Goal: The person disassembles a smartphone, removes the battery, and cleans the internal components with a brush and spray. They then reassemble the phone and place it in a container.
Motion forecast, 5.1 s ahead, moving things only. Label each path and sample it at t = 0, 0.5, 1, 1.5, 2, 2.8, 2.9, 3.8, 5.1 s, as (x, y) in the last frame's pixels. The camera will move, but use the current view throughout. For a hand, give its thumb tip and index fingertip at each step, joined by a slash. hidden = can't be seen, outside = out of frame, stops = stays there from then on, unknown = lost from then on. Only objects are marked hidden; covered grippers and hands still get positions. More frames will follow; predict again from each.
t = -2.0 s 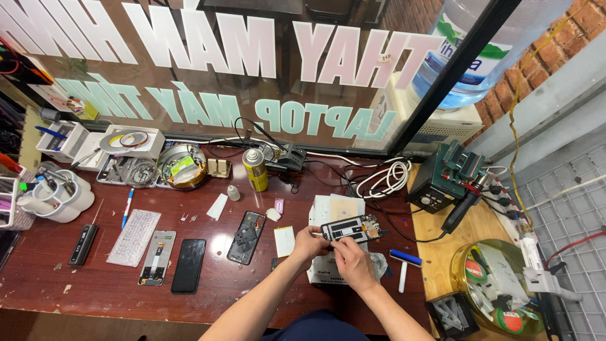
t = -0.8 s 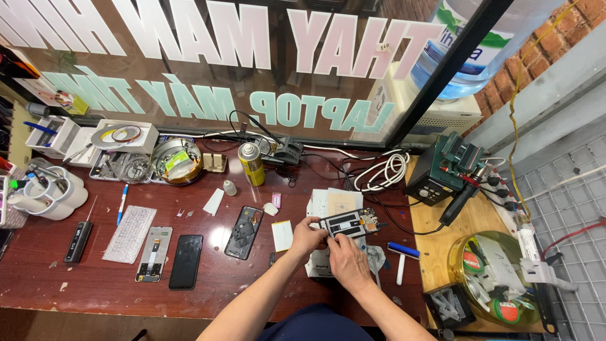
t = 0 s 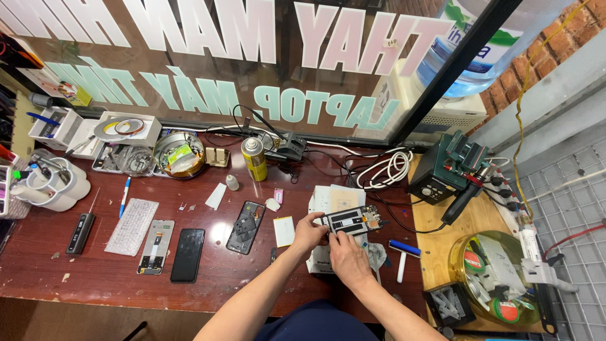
opened smartphone with exposed internals: (350, 222) (350, 222) (346, 222) (343, 221) (348, 218) (330, 219) (334, 221) (330, 242) (335, 231)
left hand: (327, 226)/(325, 215) (326, 227)/(324, 215) (323, 228)/(321, 217) (321, 229)/(319, 218) (327, 228)/(325, 221) (321, 236)/(324, 216) (324, 241)/(327, 219) (324, 217)/(322, 222) (335, 237)/(335, 234)
right hand: (333, 248)/(332, 234) (333, 248)/(332, 235) (347, 241)/(355, 228) (366, 224)/(366, 222) (366, 218)/(370, 209) (357, 239)/(364, 225) (363, 234)/(372, 219) (344, 238)/(348, 235) (350, 233)/(349, 228)

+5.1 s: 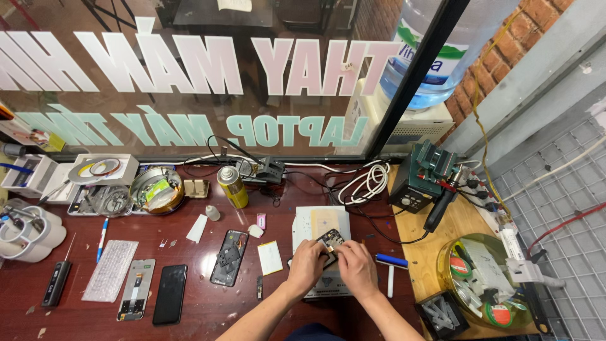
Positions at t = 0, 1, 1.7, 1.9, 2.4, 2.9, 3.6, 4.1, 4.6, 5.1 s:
left hand: (324, 258)/(324, 254) (322, 257)/(324, 254) (321, 258)/(323, 253) (321, 259)/(323, 250) (321, 257)/(322, 247) (321, 259)/(321, 251) (309, 273)/(314, 262) (321, 266)/(324, 251) (328, 268)/(325, 254) (330, 270)/(326, 251)

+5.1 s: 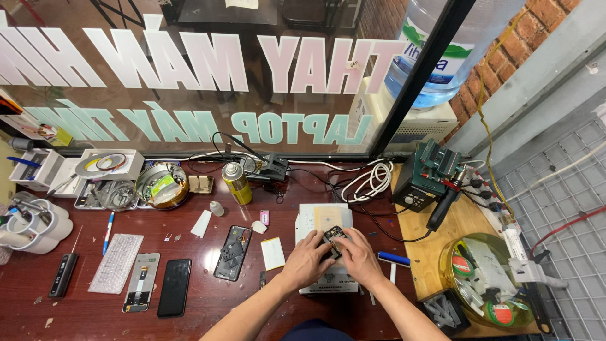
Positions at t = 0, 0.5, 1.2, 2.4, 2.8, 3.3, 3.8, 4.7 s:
opened smartphone with exposed internals: (327, 248) (317, 256) (324, 250) (322, 271) (329, 254) (323, 251) (325, 249) (327, 247)
white and orange phone battery: (273, 253) (273, 253) (272, 245) (301, 247) (313, 255) (319, 251) (321, 249) (323, 247)
left hand: (333, 262)/(330, 243) (240, 261)/(240, 256) (291, 258)/(273, 239) (305, 265)/(288, 233) (312, 270)/(309, 243) (317, 269)/(314, 245) stops
right hand: (343, 249)/(336, 240) (325, 250)/(322, 243) (329, 251)/(327, 246) (318, 246)/(316, 248) (362, 238)/(363, 225) (351, 253)/(344, 244) (347, 256)/(339, 247) (346, 259)/(340, 246)

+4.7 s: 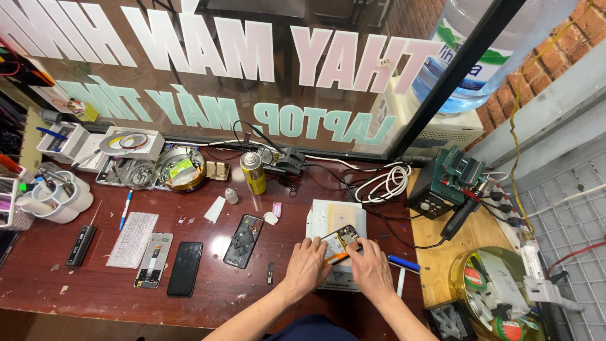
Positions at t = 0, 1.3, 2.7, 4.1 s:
left hand: (327, 269)/(323, 245) (323, 268)/(316, 231) (321, 235)/(325, 234) (330, 242)/(332, 233)
right hand: (354, 261)/(348, 247) (340, 243)/(335, 247) (335, 235)/(330, 229) (342, 230)/(337, 216)

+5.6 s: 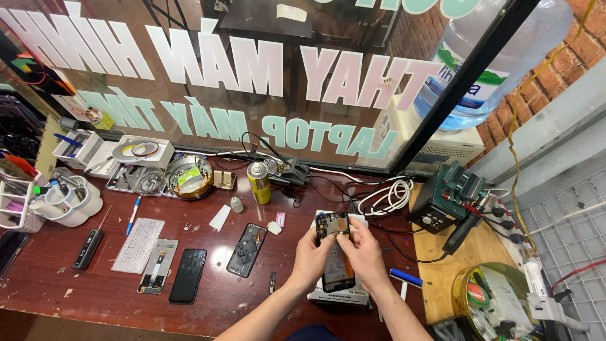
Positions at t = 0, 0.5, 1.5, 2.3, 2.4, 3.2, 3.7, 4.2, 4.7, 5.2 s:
opened smartphone with exposed internals: (335, 251) (336, 256) (319, 257) (317, 258) (317, 257) (312, 259) (308, 258) (311, 259) stops
left hand: (332, 235)/(335, 232) (324, 232)/(333, 224) (318, 228)/(328, 223) (321, 232)/(329, 227) (321, 233)/(329, 227) (313, 234)/(320, 229) (307, 233)/(312, 228) (313, 235)/(320, 230) stops
right hand: (339, 237)/(340, 222) (339, 244)/(327, 241) (332, 249)/(328, 251) (331, 254)/(329, 257) (330, 255)/(328, 258) (327, 254)/(325, 259) (322, 252)/(321, 255) (326, 254)/(324, 258) stops

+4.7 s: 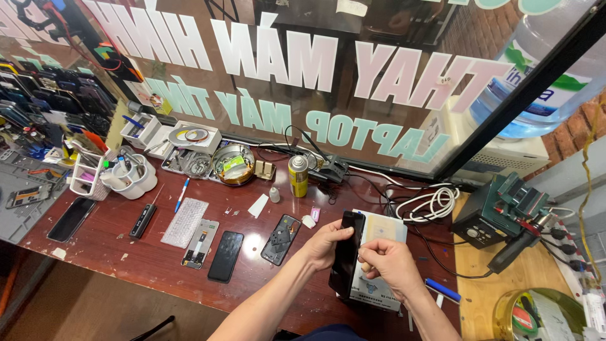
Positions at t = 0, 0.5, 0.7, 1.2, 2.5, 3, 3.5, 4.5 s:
opened smartphone with exposed internals: (347, 253) (349, 254) (349, 254) (350, 254) (365, 243) (371, 254) (371, 251) (353, 241)
left hand: (351, 230)/(359, 225) (354, 230)/(361, 226) (355, 230)/(362, 227) (356, 229)/(363, 227) (364, 222)/(366, 216) (363, 240)/(369, 230) (362, 234)/(365, 227) (349, 225)/(370, 230)
right hand: (362, 251)/(360, 255) (364, 252)/(362, 256) (365, 253)/(363, 256) (366, 252)/(363, 255) (371, 253)/(368, 247) (381, 263)/(375, 257) (379, 261)/(377, 256) (368, 251)/(367, 241)

